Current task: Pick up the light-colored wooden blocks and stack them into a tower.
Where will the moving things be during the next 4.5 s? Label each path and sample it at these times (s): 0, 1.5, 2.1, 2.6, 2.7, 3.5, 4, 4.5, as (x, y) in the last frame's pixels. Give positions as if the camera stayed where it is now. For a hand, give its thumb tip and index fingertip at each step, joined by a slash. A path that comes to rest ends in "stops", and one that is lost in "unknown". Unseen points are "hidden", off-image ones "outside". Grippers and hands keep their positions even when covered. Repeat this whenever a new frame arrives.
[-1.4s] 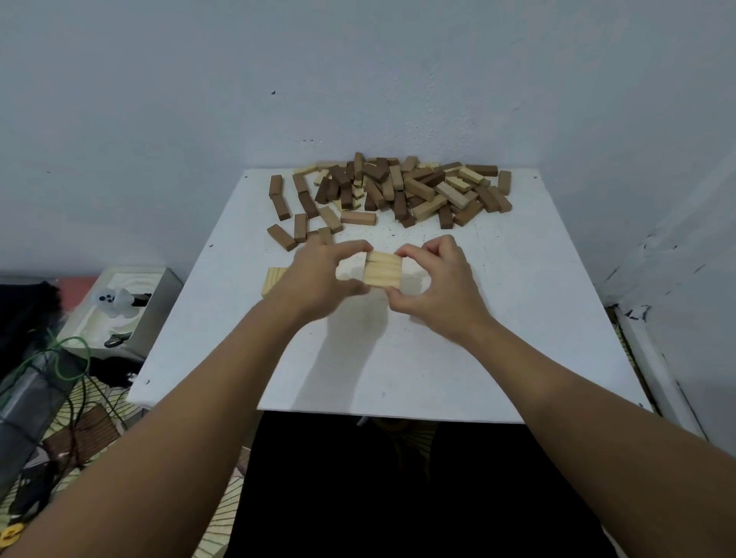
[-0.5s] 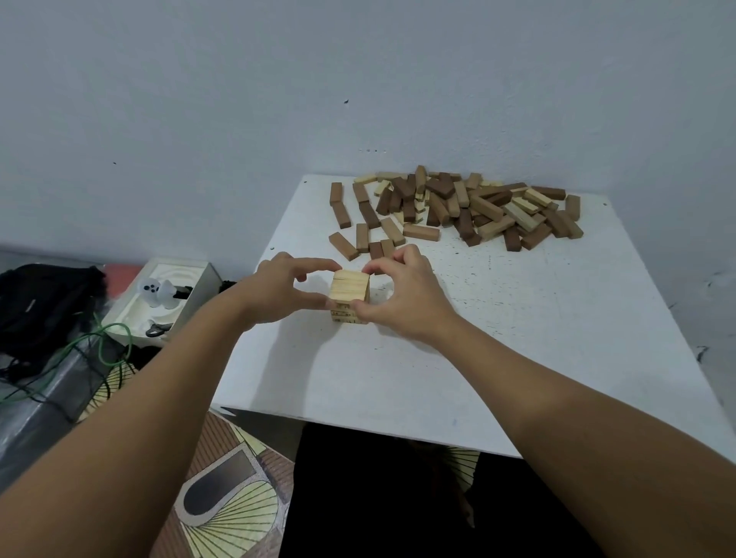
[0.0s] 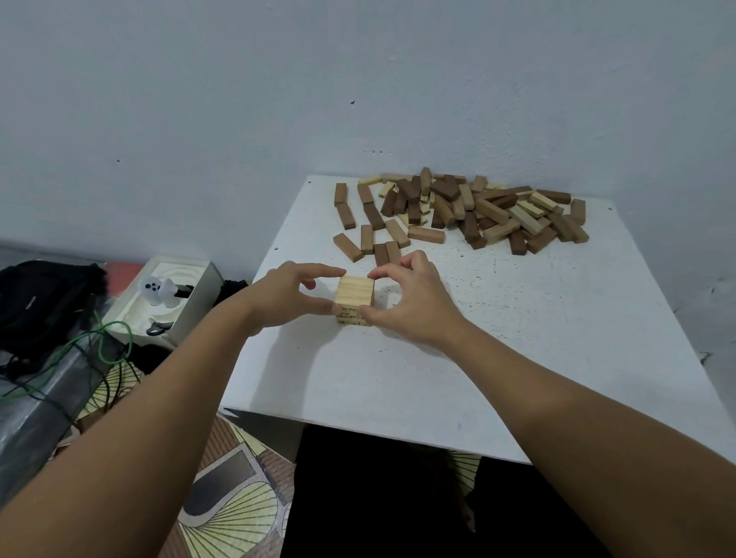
left hand: (342, 306)/(347, 267) (341, 314)/(345, 278) (342, 312)/(346, 278) (315, 276)/(318, 262) (310, 248)/(311, 247) (394, 205)/(393, 209) (406, 221)/(407, 203) (410, 225)/(408, 204)
right hand: (358, 308)/(370, 273) (358, 313)/(368, 274) (357, 312)/(366, 274) (404, 262)/(394, 264) (418, 256)/(406, 257) (427, 216)/(420, 216) (429, 213)/(430, 213) (419, 212)/(416, 201)

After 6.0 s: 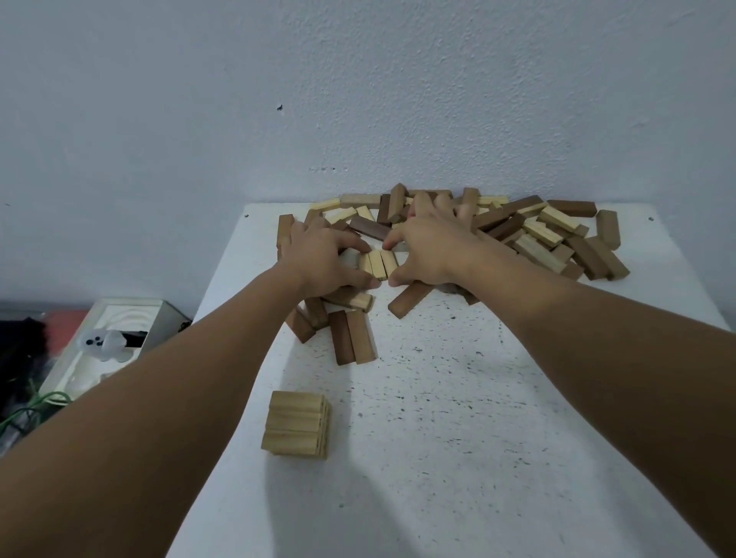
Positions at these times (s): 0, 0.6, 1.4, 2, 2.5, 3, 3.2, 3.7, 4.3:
row of three light wooden blocks: (378, 265) (419, 274) (480, 430) (480, 433) (478, 435) (479, 434) (482, 425) (335, 371) (307, 377)
left hand: (382, 281)/(373, 244) (429, 306)/(435, 259) (507, 517)/(501, 446) (508, 536)/(494, 436) (511, 526)/(499, 446) (513, 528)/(503, 455) (517, 525)/(508, 445) (327, 471)/(335, 391) (278, 454)/(287, 390)
right hand: (382, 281)/(378, 243) (428, 301)/(437, 254) (515, 510)/(507, 435) (515, 516)/(513, 430) (515, 517)/(505, 443) (520, 532)/(505, 452) (525, 530)/(509, 451) (334, 477)/(331, 389) (287, 459)/(288, 387)

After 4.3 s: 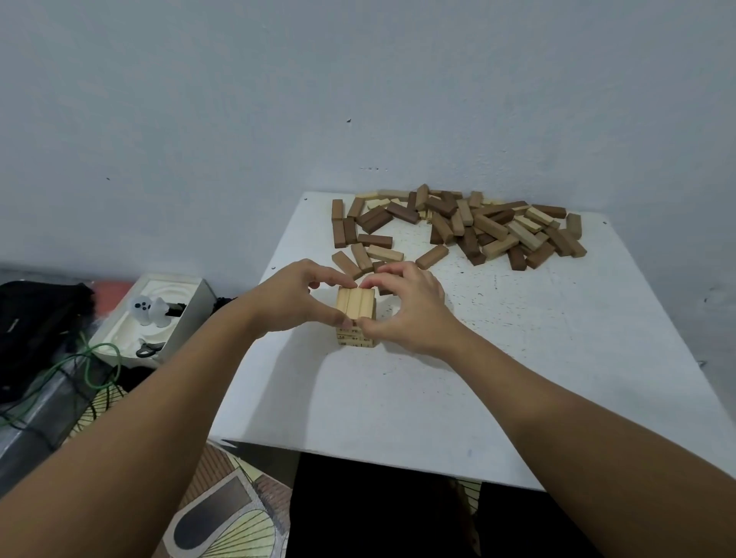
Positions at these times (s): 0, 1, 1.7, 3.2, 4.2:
left hand: (352, 323)/(358, 286) (336, 340)/(342, 291) (341, 332)/(348, 296) (363, 204)/(368, 205) (379, 205)/(368, 196)
right hand: (360, 322)/(357, 286) (361, 335)/(372, 287) (361, 329)/(370, 290) (402, 213)/(396, 206) (390, 204)/(401, 204)

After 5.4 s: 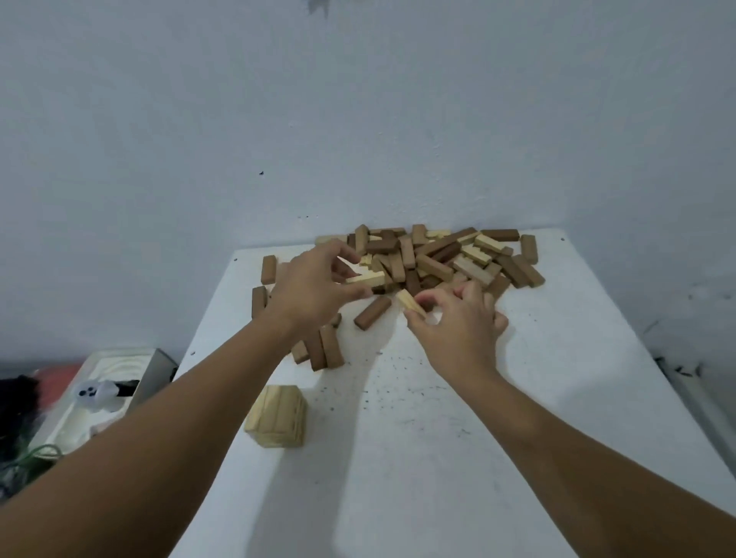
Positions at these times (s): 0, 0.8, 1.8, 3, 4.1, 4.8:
row of light wooden blocks: (366, 280) (454, 422) (453, 428) (446, 431) stops
left hand: (374, 288)/(359, 265) (446, 457)/(436, 391) (454, 453)/(448, 399) (457, 456)/(442, 400) (441, 456)/(421, 401) (435, 463)/(423, 441)
right hand: (408, 306)/(415, 300) (477, 427)/(474, 407) (465, 443)/(469, 399) (470, 438)/(466, 414) (463, 446)/(466, 413) (461, 449)/(470, 421)

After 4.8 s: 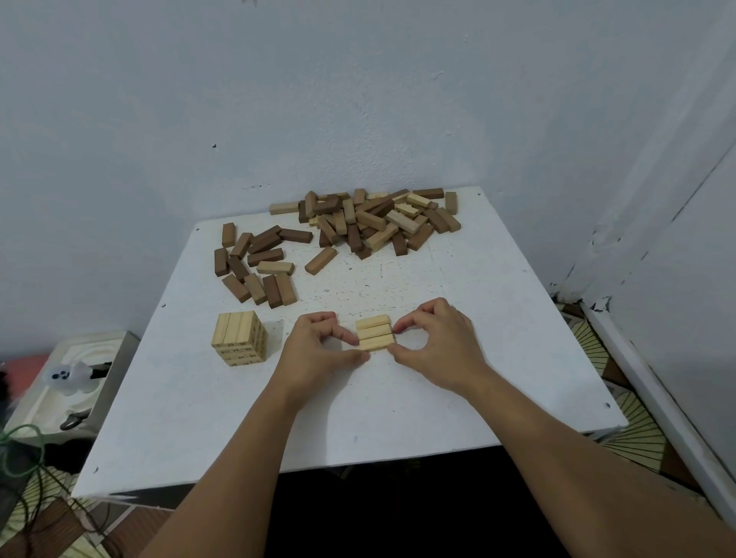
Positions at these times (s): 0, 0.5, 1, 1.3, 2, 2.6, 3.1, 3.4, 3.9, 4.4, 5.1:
row of light wooden blocks: (375, 333) (375, 332) (375, 332) (375, 331) (380, 334) (292, 306) (228, 321) (232, 321) (233, 325) (230, 331) (229, 330)
left hand: (367, 357)/(358, 342) (367, 353)/(358, 337) (366, 351)/(351, 321) (368, 350)/(354, 310) (373, 349)/(373, 315) (276, 330)/(282, 289) (212, 340)/(216, 302) (214, 338)/(218, 303) (216, 342)/(219, 305) (203, 338)/(203, 297) (196, 305)/(200, 294)
right hand: (388, 346)/(395, 327) (387, 345)/(393, 320) (386, 342)/(394, 312) (389, 341)/(395, 294) (389, 350)/(388, 314) (301, 330)/(303, 288) (232, 338)/(232, 301) (235, 337)/(236, 298) (237, 342)/(240, 301) (239, 329)/(246, 297) (259, 310)/(257, 299)

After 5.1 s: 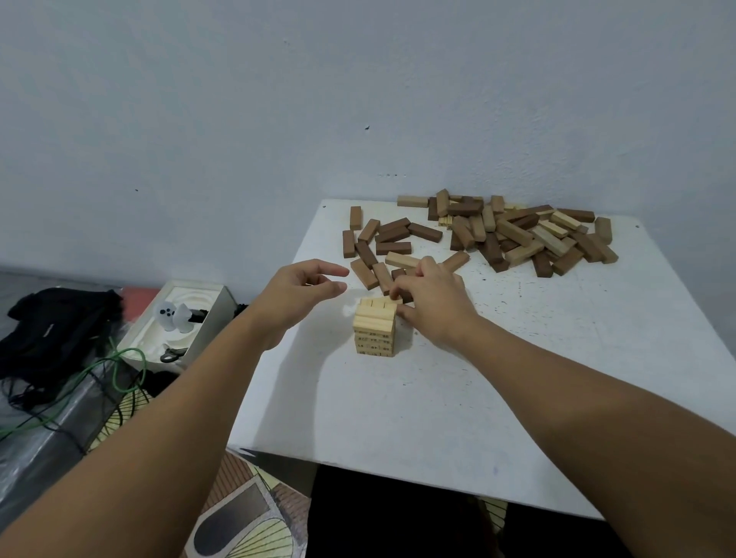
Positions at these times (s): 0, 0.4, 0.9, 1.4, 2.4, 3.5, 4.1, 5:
single light wooden block: (397, 300) (385, 269) (375, 284) (375, 295) (377, 303) stops
left hand: (344, 285)/(348, 275) (340, 277)/(345, 270) (359, 289)/(365, 272) (356, 298)/(364, 288) (360, 337)/(361, 294) (364, 333)/(369, 294) (360, 334)/(366, 304) (338, 283)/(341, 285)
right hand: (391, 303)/(389, 291) (390, 274)/(394, 268) (382, 290)/(383, 279) (383, 296)/(382, 287) (395, 307)/(394, 285) (382, 336)/(395, 289) (384, 336)/(397, 291) (425, 294)/(408, 290)

